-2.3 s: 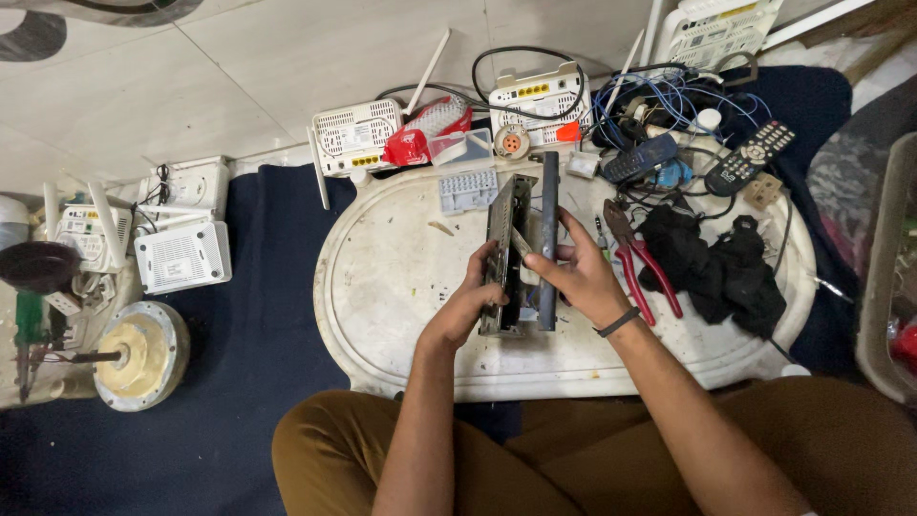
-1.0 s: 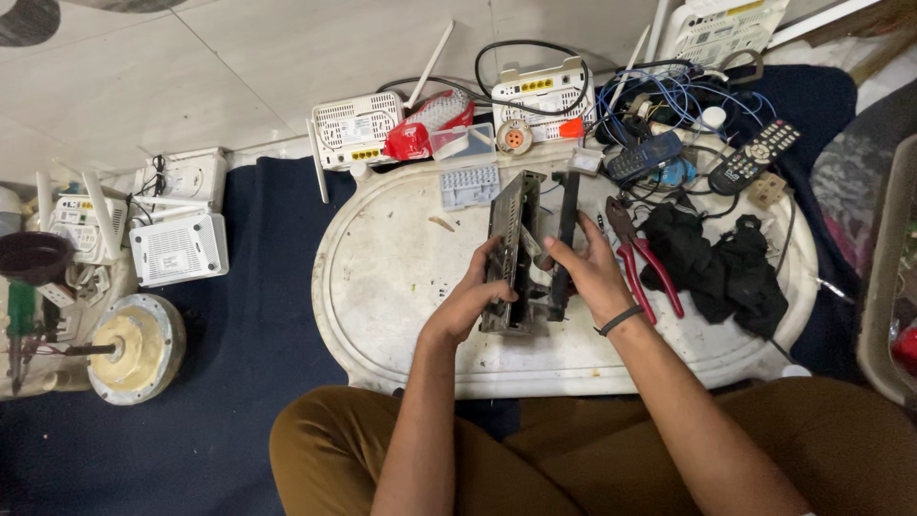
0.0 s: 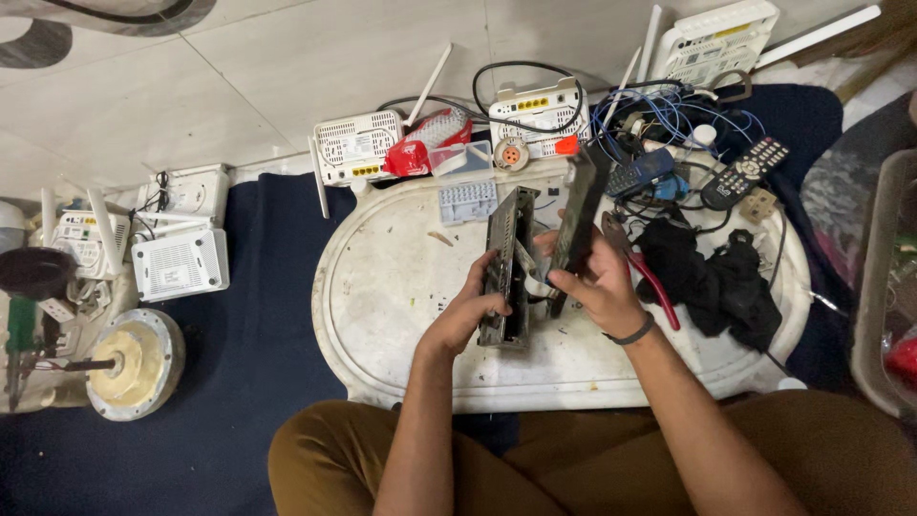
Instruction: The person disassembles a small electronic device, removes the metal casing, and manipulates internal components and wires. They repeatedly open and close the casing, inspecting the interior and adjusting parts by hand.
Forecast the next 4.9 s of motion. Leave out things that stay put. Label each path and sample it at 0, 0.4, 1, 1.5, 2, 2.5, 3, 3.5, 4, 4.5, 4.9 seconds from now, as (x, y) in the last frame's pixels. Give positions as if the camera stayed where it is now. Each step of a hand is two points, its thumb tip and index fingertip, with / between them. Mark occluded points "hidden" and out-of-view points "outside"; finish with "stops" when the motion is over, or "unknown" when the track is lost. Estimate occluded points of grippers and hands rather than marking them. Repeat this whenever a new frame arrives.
black plastic front panel: (576, 226) (603, 234) (554, 282) (559, 276) (557, 274) (551, 267) (561, 266) (556, 267) (537, 268) (525, 267) (521, 262)
left hand: (504, 309)/(496, 251) (502, 308)/(496, 252) (504, 308)/(496, 251) (506, 306)/(496, 250) (512, 307)/(500, 252) (514, 310)/(511, 255) (508, 310)/(508, 255) (507, 309)/(518, 267) (519, 301)/(517, 266) (508, 292)/(507, 266) (505, 288)/(507, 263)
right hand: (552, 276)/(561, 219) (567, 270)/(576, 232) (557, 278)/(539, 278) (556, 280)/(546, 278) (552, 277)/(546, 273) (558, 266)/(531, 255) (552, 267)/(542, 259) (546, 268)/(536, 258) (546, 271)/(522, 238) (539, 305)/(523, 235) (521, 356)/(505, 259)

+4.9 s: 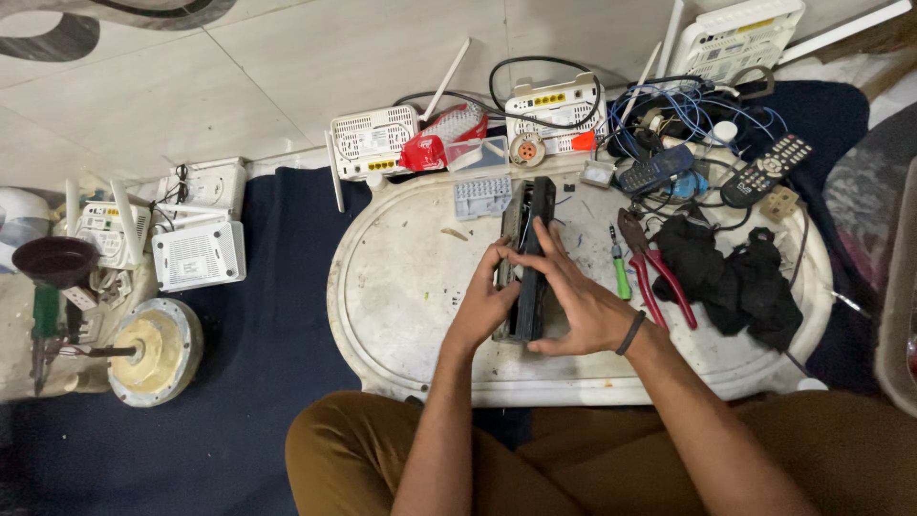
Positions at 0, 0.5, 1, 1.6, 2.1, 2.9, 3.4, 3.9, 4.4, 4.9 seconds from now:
grey vented metal cover: (510, 251) (511, 251) (513, 251) (542, 241) (532, 240) (535, 243) (543, 248) (547, 247) (543, 248) (533, 239)
device chassis with circuit board: (517, 264) (518, 263) (524, 262) (571, 265) (562, 262) (563, 262) (573, 262) (572, 266) stops
black plastic front panel: (533, 259) (528, 256) (535, 258) (596, 265) (595, 264) (600, 267) (608, 281) (596, 299) stops
left hand: (515, 286)/(518, 260) (521, 293)/(517, 261) (531, 290)/(520, 245) (582, 288)/(525, 246) (556, 279)/(518, 244) (557, 286)/(519, 237) (563, 296)/(527, 241) (563, 300)/(532, 249) (553, 292)/(546, 244) (536, 286)/(541, 233)
right hand: (531, 354)/(517, 255) (544, 343)/(520, 278) (556, 339)/(531, 270) (583, 277)/(591, 241) (574, 278)/(589, 245) (580, 294)/(582, 250) (572, 266)/(581, 254) (569, 271)/(576, 258) (567, 272)/(575, 262) (577, 262)/(585, 256)

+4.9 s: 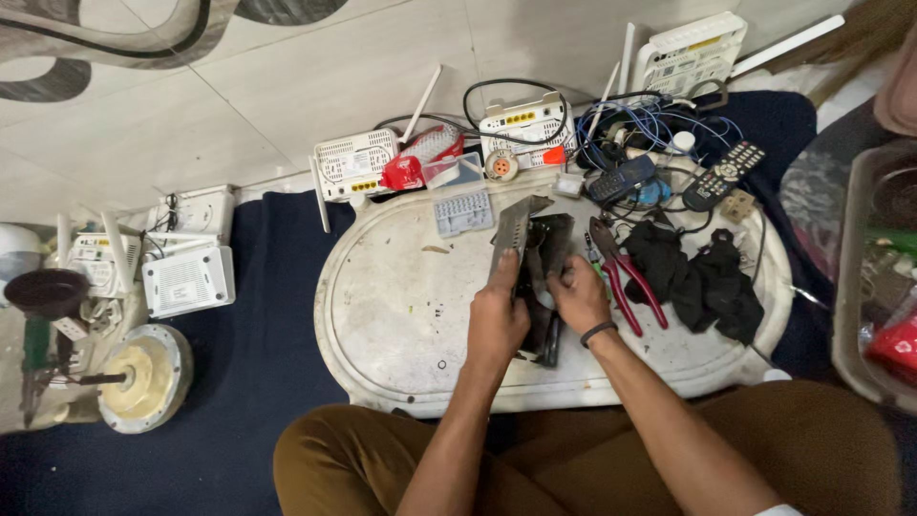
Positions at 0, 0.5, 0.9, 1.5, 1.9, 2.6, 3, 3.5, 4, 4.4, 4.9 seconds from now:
grey vented metal cover: (507, 255) (451, 258) (434, 287) (423, 300) (415, 305) stops
device chassis with circuit board: (542, 282) (526, 283) (518, 286) (506, 292) (509, 289) stops
black plastic front panel: (556, 312) (556, 312) (556, 312) (556, 312) (565, 294) (571, 278) (568, 283) (565, 284) (541, 302) (541, 299) (549, 299)
left hand: (511, 300)/(514, 249) (447, 283)/(439, 240) (409, 297)/(402, 266) (436, 283)/(421, 265) (533, 321)/(536, 291) (495, 301)/(506, 283) (513, 317)/(510, 287) (512, 309)/(504, 293) (516, 310)/(503, 290) (531, 337)/(511, 282) (530, 379)/(536, 357)
right hand: (552, 275)/(559, 270) (553, 274)/(564, 269) (543, 278)/(549, 275) (530, 288)/(543, 272) (544, 290)/(547, 278) (564, 284)/(595, 255) (567, 293)/(595, 267) (566, 294)/(593, 276) (550, 290)/(569, 278) (552, 286)/(562, 273) (559, 279)/(567, 266)

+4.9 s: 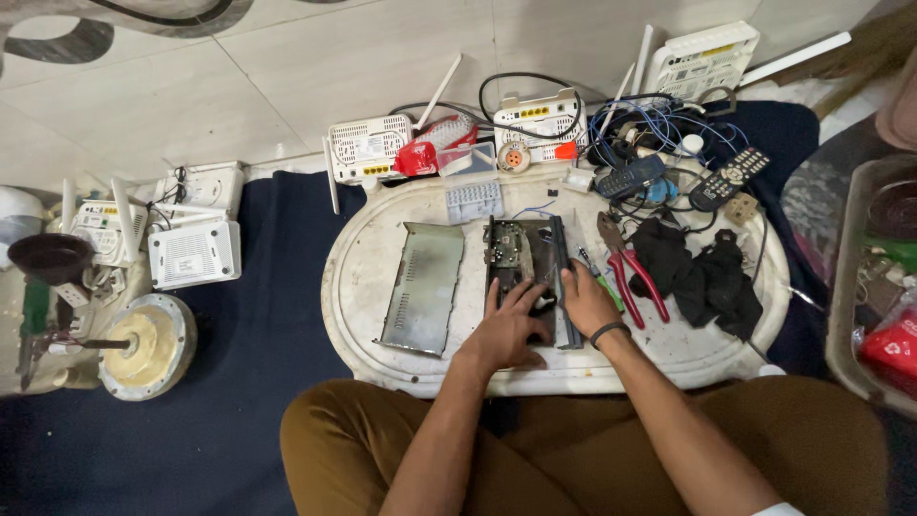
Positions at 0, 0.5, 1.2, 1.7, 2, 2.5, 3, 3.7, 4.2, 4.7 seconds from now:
left hand: (534, 368)/(541, 346) (552, 356)/(542, 346) (554, 356)/(539, 350) (551, 355)/(540, 346) (549, 357)/(542, 348) (547, 357)/(545, 293) (549, 356)/(545, 291) (550, 358)/(545, 288) (542, 339)/(538, 297) (489, 288)/(482, 278)
right hand: (565, 272)/(572, 260) (567, 268)/(575, 257) (566, 268)/(571, 256) (567, 267)/(575, 254) (576, 263)/(581, 249) (566, 274)/(569, 256) (560, 273)/(562, 261) (556, 281)/(564, 275) (542, 289)/(555, 276) (543, 287)/(554, 274)

